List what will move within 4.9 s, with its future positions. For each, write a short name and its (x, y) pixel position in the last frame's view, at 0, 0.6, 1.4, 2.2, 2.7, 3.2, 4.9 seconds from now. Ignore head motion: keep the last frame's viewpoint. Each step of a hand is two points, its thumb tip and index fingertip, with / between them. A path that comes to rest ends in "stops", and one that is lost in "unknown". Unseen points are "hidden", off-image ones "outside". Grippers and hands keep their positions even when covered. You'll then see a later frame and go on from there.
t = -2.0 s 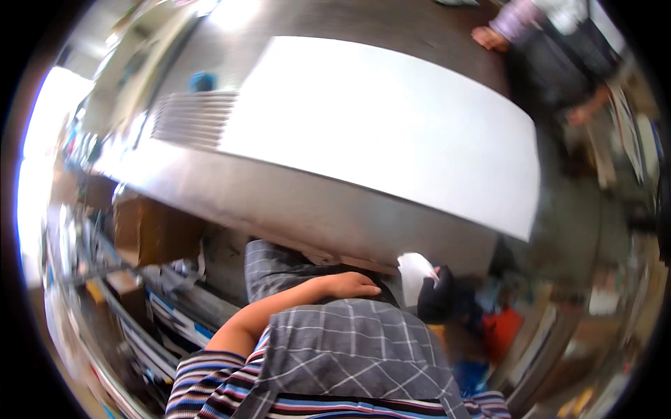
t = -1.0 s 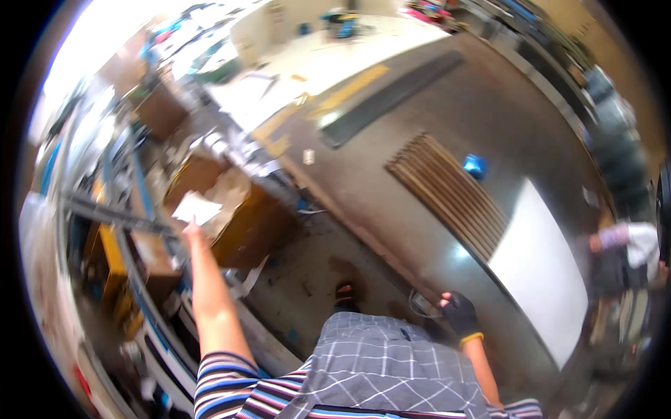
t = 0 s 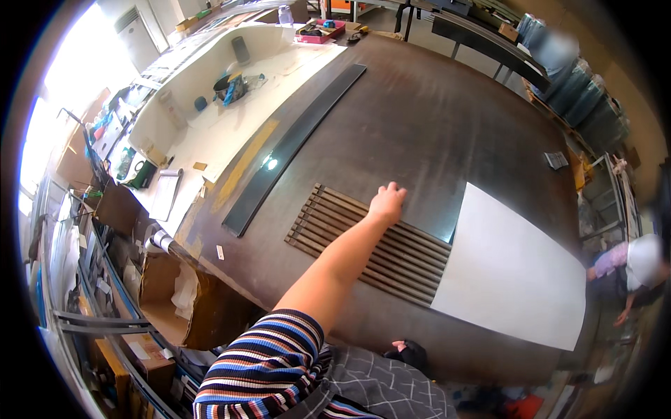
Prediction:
crumpled blue film ball: (294, 192) (240, 171) (210, 182) stops
long metal rod: (383, 286) (383, 286) (383, 286) (331, 270) (380, 305) (352, 298) hidden
white backing paper sheet: (508, 293) (508, 293) (508, 293) (514, 310) (499, 314) (482, 306) (463, 309)
left hand: (397, 207)/(403, 193) (240, 179)/(236, 165) (402, 312)/(419, 291) (356, 282)/(338, 270) (341, 301)/(326, 289) (347, 302)/(345, 291) unknown
right hand: (410, 339)/(405, 340) (393, 337)/(394, 336) (453, 308)/(479, 305) (547, 341)/(545, 341) (547, 347)/(546, 350) (423, 335)/(452, 319) (390, 303)/(393, 304)

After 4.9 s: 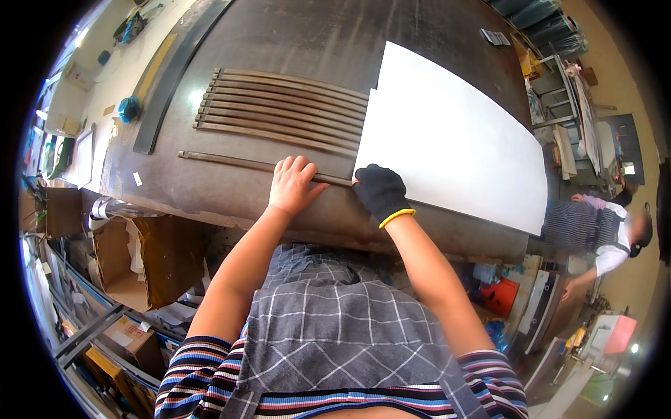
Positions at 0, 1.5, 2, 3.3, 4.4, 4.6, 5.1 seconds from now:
long metal rod: hidden (237, 186) (237, 186) (237, 186) (237, 186) (237, 186) (325, 176)
white backing paper sheet: (456, 162) (606, 274) (400, 99) hidden hidden hidden hidden
yellow-handled corded sealing tool: hidden hidden hidden hidden hidden (348, 224) (397, 306)
right hand: (359, 179)/(362, 181) (592, 289)/(588, 285) (382, 248)/(370, 240) (350, 265)/(349, 260) (363, 172)/(356, 173) (344, 222)/(338, 224) (399, 302)/(396, 300)

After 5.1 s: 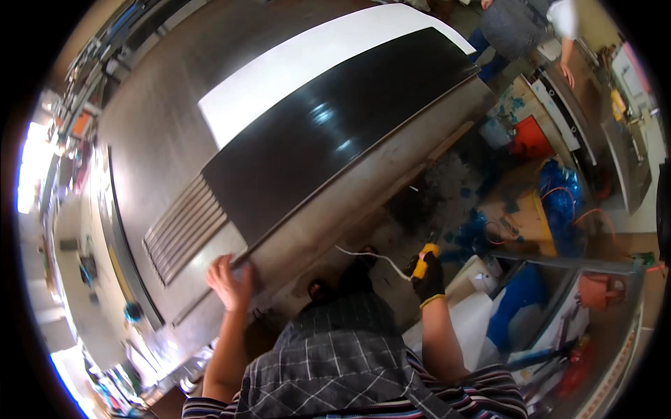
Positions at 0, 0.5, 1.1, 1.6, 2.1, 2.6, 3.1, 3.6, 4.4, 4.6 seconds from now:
long metal rod: (288, 218) (277, 246) (285, 243) (314, 243) (300, 237) (304, 249) (209, 311) (210, 314) stops
yellow-handled corded sealing tool: (427, 257) (349, 256) (257, 299) (475, 101) (241, 305) (480, 105) (242, 302) (488, 104) (435, 133) (468, 107)
left hand: (247, 269)/(236, 258) (226, 303)/(214, 305) (211, 321)/(203, 320) (207, 333)/(196, 329) (209, 326)/(197, 324) (210, 333)/(197, 330) (210, 326)/(195, 323) (207, 331)/(191, 324) (209, 333)/(193, 327) (209, 333)/(193, 329)
right hand: (424, 253)/(421, 253) (388, 238)/(400, 228) (292, 294)/(301, 277) (477, 101)/(484, 116) (266, 306)/(271, 293) (485, 110)/(481, 122) (265, 308)/(267, 290) (485, 107)/(484, 119) (445, 138)/(455, 142) (480, 104)/(475, 114)

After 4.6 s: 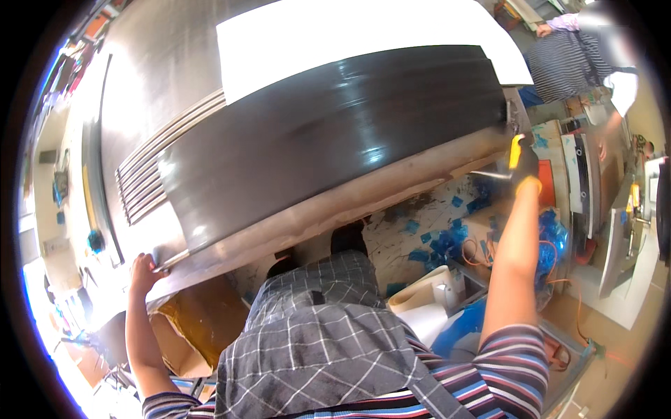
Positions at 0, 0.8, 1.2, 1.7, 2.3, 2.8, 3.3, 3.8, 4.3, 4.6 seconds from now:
long metal rod: (176, 259) (175, 256) (169, 263) (183, 257) (202, 247) (315, 188) (369, 175) (369, 175) hidden hidden
glossy black sheet: (341, 124) (341, 124) (341, 124) (327, 134) (293, 135) outside stops
long metal rod: hidden hidden hidden (150, 208) (150, 208) (150, 208) (150, 208) (202, 181) (152, 184) (171, 198)
white backing paper sheet: hidden hidden hidden hidden hidden hidden (302, 59) (302, 59) (295, 35) (297, 65)
left hand: (168, 278)/(153, 271) (168, 278)/(152, 267) (159, 283)/(148, 276) (169, 276)/(160, 271) (192, 260)/(179, 258) (298, 206)/(281, 203) (169, 216)/(167, 219) (149, 213)/(149, 214) (106, 231)/(105, 231) (111, 251)/(113, 247)
right hand: (521, 137)/(511, 143) (500, 140)/(498, 151) (508, 112)/(525, 112) (335, 175)/(353, 134) (228, 256)/(234, 215) (325, 227)/(346, 189) (345, 114)/(365, 80) (244, 176)/(248, 132) (406, 100)/(384, 95) (369, 116)/(338, 116)

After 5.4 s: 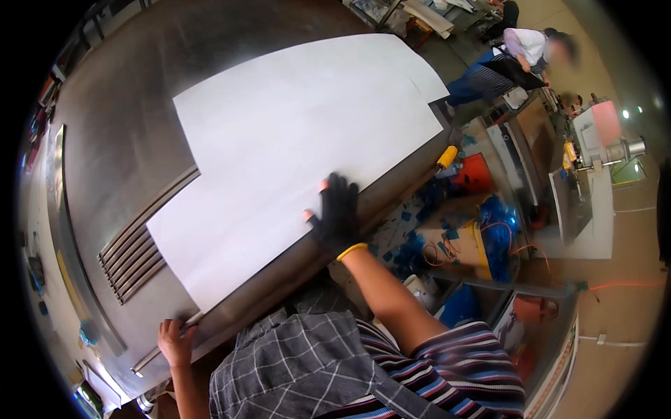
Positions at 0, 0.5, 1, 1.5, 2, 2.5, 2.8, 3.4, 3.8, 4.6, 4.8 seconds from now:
yellow-handled corded sealing tool: (450, 152) (450, 152) (450, 152) (450, 152) (450, 152) (450, 152) (450, 152) (450, 152) (450, 152) (446, 189) (413, 187)
long metal rod: (193, 321) (184, 330) (195, 317) (196, 315) (199, 313) (198, 310) (210, 302) stops
white backing paper sheet: (304, 194) (305, 184) (262, 200) (258, 198) (254, 205) (255, 173) (410, 130) (406, 105) (433, 71) outside (204, 415)
left hand: (189, 331)/(179, 324) (182, 340)/(174, 336) (198, 321)/(185, 319) (200, 319)/(187, 317) (200, 318)/(186, 317) (197, 320)/(184, 319) (208, 314)/(188, 306) (379, 172)/(371, 162) (410, 138)/(384, 118) outside (158, 380)/(144, 384)
right hand: (310, 211)/(328, 181) (408, 129)/(422, 125) (235, 319)/(216, 280) (211, 299)/(213, 288) (210, 296)/(213, 291) (294, 163)/(302, 163) (499, 150)/(506, 151) (446, 122)/(443, 122) (432, 131)/(427, 123) (436, 168)/(434, 166) (410, 202)/(418, 195)

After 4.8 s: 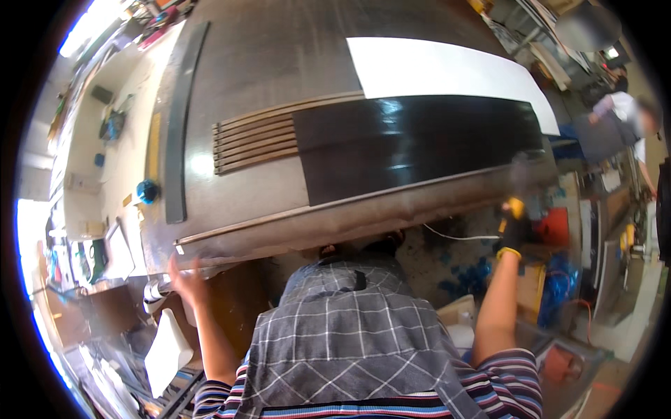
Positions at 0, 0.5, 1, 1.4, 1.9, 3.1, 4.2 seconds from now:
yellow-handled corded sealing tool: (517, 197) (318, 233) (548, 191) (434, 204) (502, 191) (547, 183) (525, 186)
long metal rod: (309, 209) (341, 203) (388, 200) (356, 202) (376, 198) (290, 208) (282, 211)
left hand: (196, 264)/(177, 261) (241, 226)/(236, 219) (221, 237)/(216, 229) (229, 235)/(222, 228) (227, 238)/(220, 229) (240, 236)/(232, 222) (234, 240)/(224, 227)
right hand: (510, 209)/(517, 208) (328, 249)/(338, 230) (544, 188)/(543, 195) (430, 224)/(434, 211) (495, 201)/(501, 198) (553, 186)/(545, 189) (528, 191)/(523, 193)

